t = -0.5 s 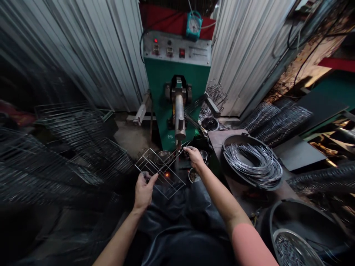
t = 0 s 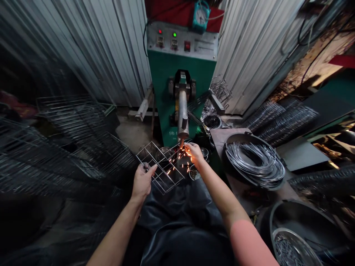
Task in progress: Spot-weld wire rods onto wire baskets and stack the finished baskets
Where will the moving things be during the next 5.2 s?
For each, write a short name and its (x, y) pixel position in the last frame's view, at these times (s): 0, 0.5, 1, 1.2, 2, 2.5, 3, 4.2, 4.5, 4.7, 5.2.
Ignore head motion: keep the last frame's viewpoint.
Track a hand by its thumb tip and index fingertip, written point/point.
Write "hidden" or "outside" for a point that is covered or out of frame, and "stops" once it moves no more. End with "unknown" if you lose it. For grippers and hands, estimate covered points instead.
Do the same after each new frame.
wire basket with curved handle rods: (162, 166) (163, 193) (166, 219) (168, 219) (159, 211) (160, 211) (157, 220) (167, 200) (168, 192) (168, 188) (165, 179)
short wire pin: hidden hidden hidden hidden hidden hidden hidden (190, 174) (192, 167) (190, 163) (186, 155)
left hand: (156, 164)/(148, 166) (150, 194)/(142, 195) (157, 213)/(158, 214) (160, 210)/(165, 208) (159, 226)/(151, 214) (161, 225)/(151, 216) (155, 234)/(152, 228) (163, 206)/(155, 205) (164, 196)/(157, 195) (163, 191)/(157, 190) (160, 180)/(154, 181)
right hand: (183, 142)/(185, 146) (218, 190)/(218, 193) (206, 239)/(201, 222) (207, 242)/(201, 238) (204, 231)/(199, 226) (279, 246)/(280, 249) (288, 240)/(285, 242) (189, 174)/(190, 181) (191, 167)/(192, 173) (190, 163)/(190, 168) (186, 155)/(185, 160)

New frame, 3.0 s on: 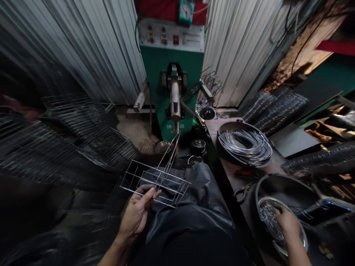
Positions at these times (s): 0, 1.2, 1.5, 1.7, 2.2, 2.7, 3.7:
wire basket with curved handle rods: (157, 182) (166, 173) (166, 167) (166, 164) (163, 158) (162, 153) (161, 151)
short wire pin: hidden (184, 153) (186, 147) (185, 144) (181, 138) (179, 134) hidden
left hand: (156, 189)/(154, 188) (163, 178)/(156, 178) (163, 170)/(157, 171) (162, 166)/(157, 167) (159, 158)/(154, 160) (159, 152)/(154, 156) (160, 151)/(154, 153)
right hand: (273, 205)/(271, 208) (184, 152)/(185, 159) (185, 147)/(187, 153) (185, 143)/(185, 149) (180, 138)/(181, 142) (179, 134)/(180, 138) (178, 153)/(178, 158)

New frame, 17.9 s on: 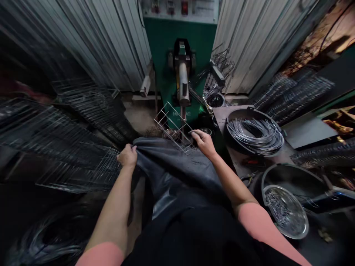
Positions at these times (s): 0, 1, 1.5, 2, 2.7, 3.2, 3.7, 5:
rectangular wire basket: (175, 127) (167, 141) (168, 149) (172, 141) (178, 143) (175, 145) (169, 135) (177, 129)
curved wire rod: hidden hidden hidden hidden (251, 139) (298, 116) (218, 139) (196, 120)
left hand: (136, 148)/(136, 150) (166, 150)/(159, 143) (172, 151)/(156, 144) (176, 147)/(160, 134) (179, 143)/(166, 134) (175, 146)/(165, 136) (168, 132)/(159, 122) (176, 124)/(172, 117)
right hand: (191, 133)/(188, 134) (185, 147)/(179, 148) (210, 152)/(210, 152) (235, 136)/(235, 135) (252, 144)/(249, 144) (312, 118)/(311, 112) (238, 140)/(232, 133) (206, 120)/(205, 122)

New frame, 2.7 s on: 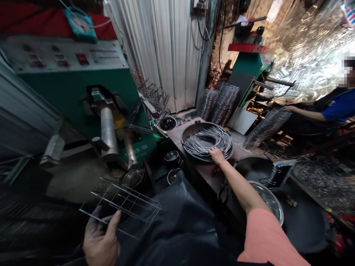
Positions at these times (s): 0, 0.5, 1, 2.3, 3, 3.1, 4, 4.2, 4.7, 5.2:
rectangular wire basket: (122, 208) (119, 214) (101, 208) (120, 185) (120, 184) (120, 184) (119, 185) stops
curved wire rod: (207, 148) (225, 121) (163, 185) (144, 160) (143, 161) (143, 161) (142, 159) (142, 159) (143, 158) (151, 154)
left hand: (120, 210)/(100, 205) (116, 220)/(99, 210) (93, 210)/(77, 198) (114, 180)/(110, 170) (113, 179)/(109, 170) stops
right hand: (210, 153)/(208, 153) (233, 120)/(231, 116) (182, 176)/(176, 168) (154, 155)/(155, 156) (153, 155)/(154, 157) (152, 156)/(153, 158) (151, 154)/(154, 156) (150, 153)/(154, 156) (151, 153)/(154, 155) (167, 150)/(159, 144)

